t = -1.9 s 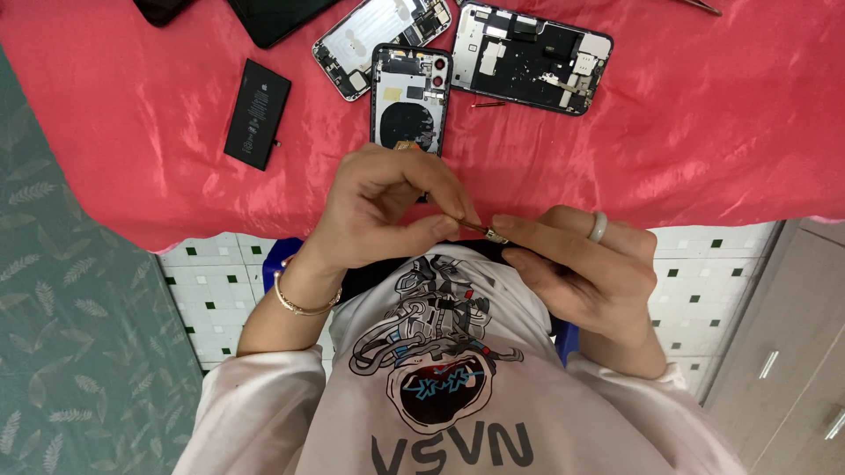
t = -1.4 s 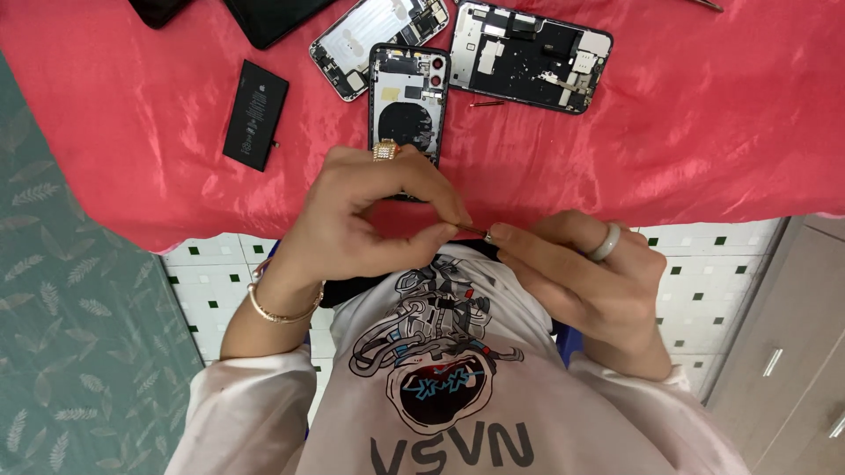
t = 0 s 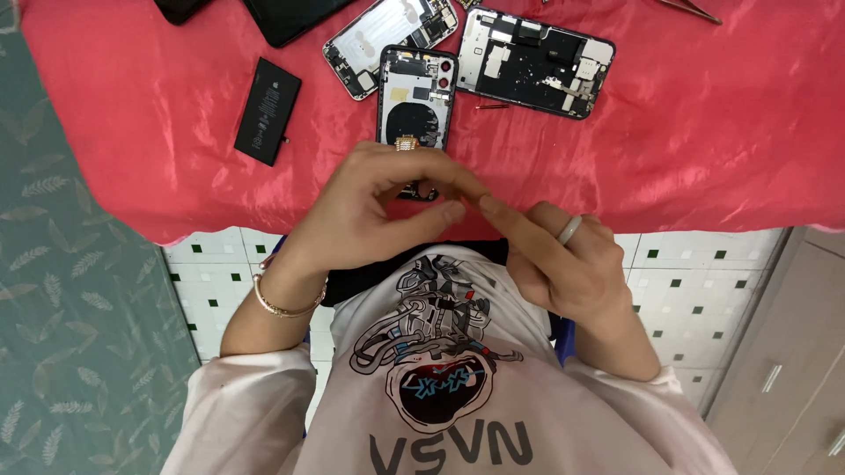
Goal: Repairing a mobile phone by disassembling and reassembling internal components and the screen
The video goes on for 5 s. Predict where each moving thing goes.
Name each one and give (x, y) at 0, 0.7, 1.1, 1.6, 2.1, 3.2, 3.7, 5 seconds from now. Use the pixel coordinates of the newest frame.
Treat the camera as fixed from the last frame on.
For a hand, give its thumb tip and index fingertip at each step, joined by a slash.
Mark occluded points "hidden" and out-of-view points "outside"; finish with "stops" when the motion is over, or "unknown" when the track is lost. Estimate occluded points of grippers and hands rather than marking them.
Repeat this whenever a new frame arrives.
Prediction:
black precision screwdriver: hidden (520, 207) (532, 202) (462, 151) (465, 149) (571, 203) (598, 196) (514, 201)
black phone back housing with charging coil: (415, 121) (415, 121) (408, 123) (408, 126) (402, 127) (468, 89) (490, 63) (516, 123)
left hand: (468, 206)/(485, 193) (470, 171)/(491, 166) (379, 135)/(370, 112) (381, 159)/(368, 135) (405, 182)/(387, 124) (416, 176)/(421, 84) (417, 158)/(423, 69) (456, 191)/(479, 119)
right hand: (537, 222)/(496, 201) (515, 207)/(509, 177) (535, 194)/(521, 152) (461, 152)/(449, 116) (462, 149)/(449, 111) (579, 190)/(582, 151) (605, 194)/(615, 151) (489, 202)/(460, 168)

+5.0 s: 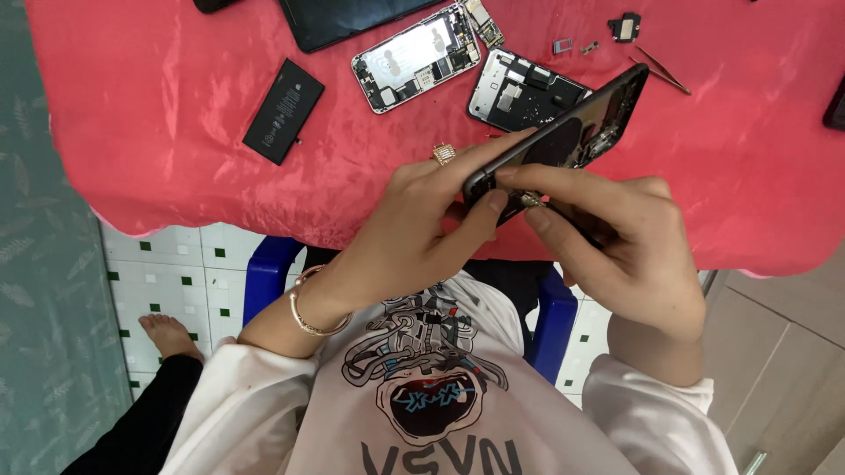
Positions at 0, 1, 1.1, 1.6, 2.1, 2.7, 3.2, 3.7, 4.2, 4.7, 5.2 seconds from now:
black precision screwdriver: (554, 210) (545, 206) (547, 206) (549, 204) (552, 202) (552, 200) (575, 203) (562, 200) (566, 209) (556, 210) (556, 226)
black phone back housing with charging coil: (561, 142) (543, 138) (545, 138) (540, 136) (553, 135) (557, 133) (558, 131) (552, 135) (558, 138) (570, 130) (576, 133)
left hand: (501, 197)/(530, 135) (500, 195)/(525, 130) (500, 197)/(525, 132) (503, 191)/(522, 125) (508, 189)/(532, 124) (510, 185)/(535, 122) (512, 180)/(539, 125) (508, 185)/(527, 124) (510, 187)/(536, 129) (508, 192)/(534, 128) (508, 200)/(538, 133)
right hand: (531, 209)/(508, 177) (531, 209)/(513, 179) (533, 207)/(515, 177) (537, 208)/(518, 176) (544, 202)/(517, 170) (547, 200)/(524, 164) (550, 200)/(555, 179) (564, 210)/(573, 200) (589, 224)/(573, 202) (601, 271)/(568, 209) (583, 239)/(579, 214)

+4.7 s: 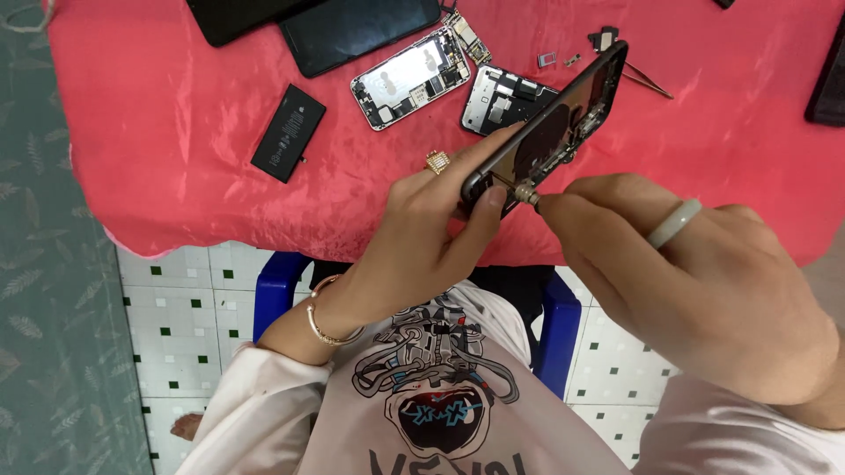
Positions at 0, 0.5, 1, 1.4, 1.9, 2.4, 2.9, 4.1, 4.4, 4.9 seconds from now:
black precision screwdriver: (544, 205) (543, 218) (543, 235) (541, 238) (545, 235) (544, 217) (545, 212) (615, 208) (711, 154) (719, 137)
black phone back housing with charging coil: (549, 128) (553, 130) (559, 122) (569, 114) (560, 109) (552, 100) (551, 103) (553, 140) (561, 159) (568, 174)
left hand: (497, 188)/(517, 128) (497, 195)/(520, 133) (498, 197)/(519, 134) (497, 193)/(518, 129) (494, 192)/(516, 128) (493, 176)/(511, 117) (489, 174)/(508, 114) (486, 179)/(499, 134) (485, 177)/(505, 142) (490, 179)/(516, 148)
right hand: (590, 260)/(555, 203) (569, 229)/(563, 205) (538, 240)/(562, 208) (545, 244)/(559, 224) (528, 239)/(560, 204) (522, 222)/(549, 191) (534, 216)/(555, 198) (599, 194)/(623, 163) (712, 162)/(729, 135) (722, 143)/(734, 117)

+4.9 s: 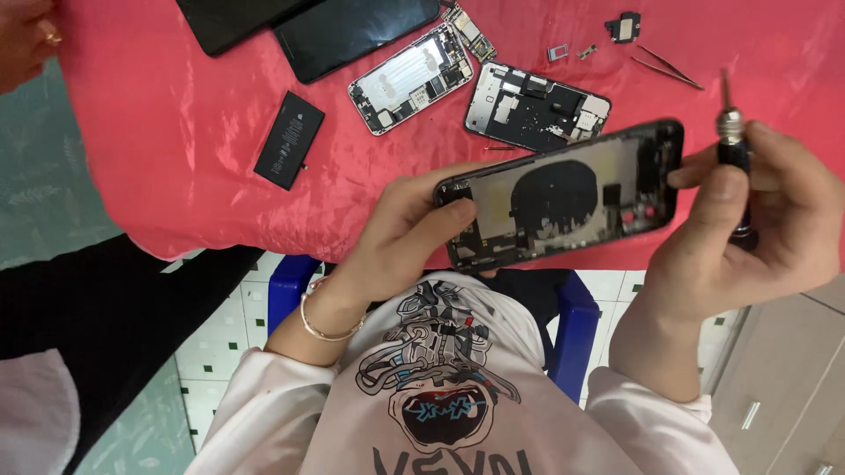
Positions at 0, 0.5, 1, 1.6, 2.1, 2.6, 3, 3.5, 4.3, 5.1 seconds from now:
black precision screwdriver: (734, 158) (789, 224) (787, 265) (799, 306) (776, 258) (613, 198) (532, 209) (520, 208) (521, 209) (530, 219)
black phone back housing with charging coil: (561, 197) (582, 225) (573, 239) (577, 252) (573, 237) (538, 177) (514, 166) (503, 158) (505, 154) (504, 141)
left hand: (475, 202)/(507, 165) (484, 173)/(522, 181) (488, 173)/(527, 156) (493, 173)/(524, 185) (485, 180)/(522, 163) (480, 172)/(496, 137) (458, 177)/(483, 132) (457, 183)/(476, 135) (459, 182)/(478, 131) (471, 191)/(487, 136)
right hand: (735, 168)/(755, 133) (818, 257)/(800, 209) (827, 294)/(786, 243) (823, 350)/(800, 262) (805, 296)/(769, 245) (600, 200)/(624, 180) (520, 209)/(529, 192) (511, 206)/(520, 193) (519, 204)/(524, 191) (516, 215)/(533, 198)

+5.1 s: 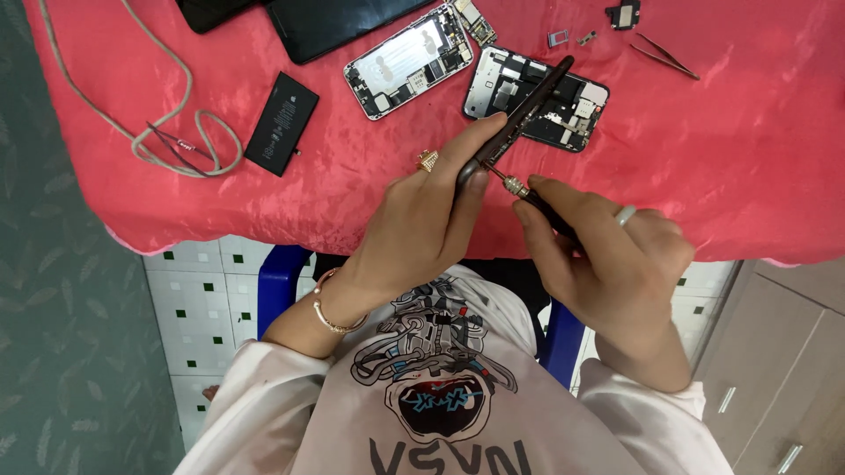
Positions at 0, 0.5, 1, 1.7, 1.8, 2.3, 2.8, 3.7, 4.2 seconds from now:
black precision screwdriver: (539, 205) (539, 207) (525, 255) (523, 243) (523, 243) (525, 238) (528, 233) (544, 190) (652, 135)
black phone back housing with charging coil: (515, 124) (509, 129) (502, 176) (502, 175) (503, 173) (504, 171) (508, 168) (502, 161) (548, 141)
left hand: (480, 176)/(496, 119) (474, 181)/(490, 125) (463, 231)/(475, 186) (470, 222)/(480, 183) (472, 220)/(479, 180) (473, 218)/(480, 178) (476, 211)/(485, 173) (463, 166)/(479, 132) (477, 97)/(477, 81)
right hand: (525, 201)/(542, 183) (509, 208)/(526, 183) (505, 255)/(519, 225) (508, 245)/(521, 235) (505, 248)/(524, 231) (511, 241)/(524, 231) (512, 237)/(526, 217) (524, 191)/(525, 170) (598, 144)/(622, 144)

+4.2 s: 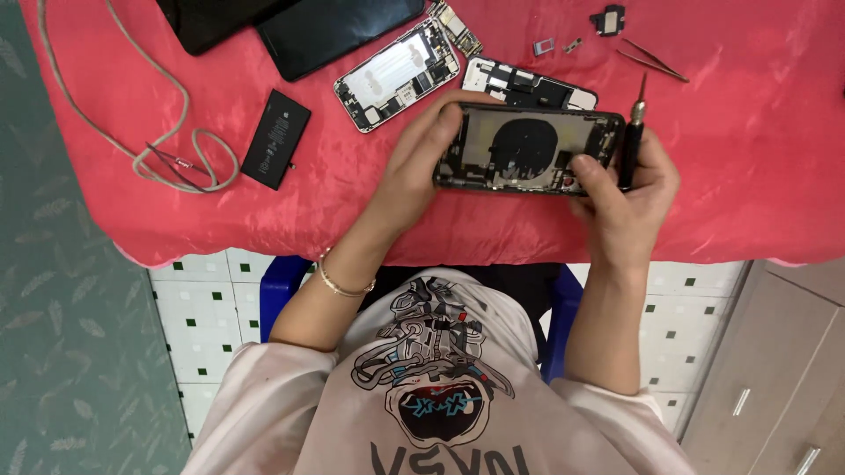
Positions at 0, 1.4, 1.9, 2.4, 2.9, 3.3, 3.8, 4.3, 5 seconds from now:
black precision screwdriver: (631, 141) (699, 277) (772, 203) (778, 196) (783, 191) (781, 189) (790, 191) (782, 189) (704, 178)
black phone back housing with charging coil: (528, 150) (640, 146) (648, 135) (659, 143) (678, 141) (682, 140) (689, 142) (681, 145) (586, 185)
left hand: (452, 112)/(459, 92) (458, 58)/(526, 40) (451, 59)/(491, 83) (554, 44)/(501, 99) (565, 66)/(519, 90) (576, 37)/(577, 84) (558, 80)/(582, 83) (530, 94)/(571, 69) (493, 135)/(516, 120)
right hand: (578, 152)/(603, 151) (679, 210)/(693, 241) (693, 175)/(740, 153) (703, 175)/(726, 180) (715, 174)/(737, 176) (720, 170)/(742, 168) (730, 174)/(743, 180) (721, 175)/(738, 178) (636, 192)/(657, 209)

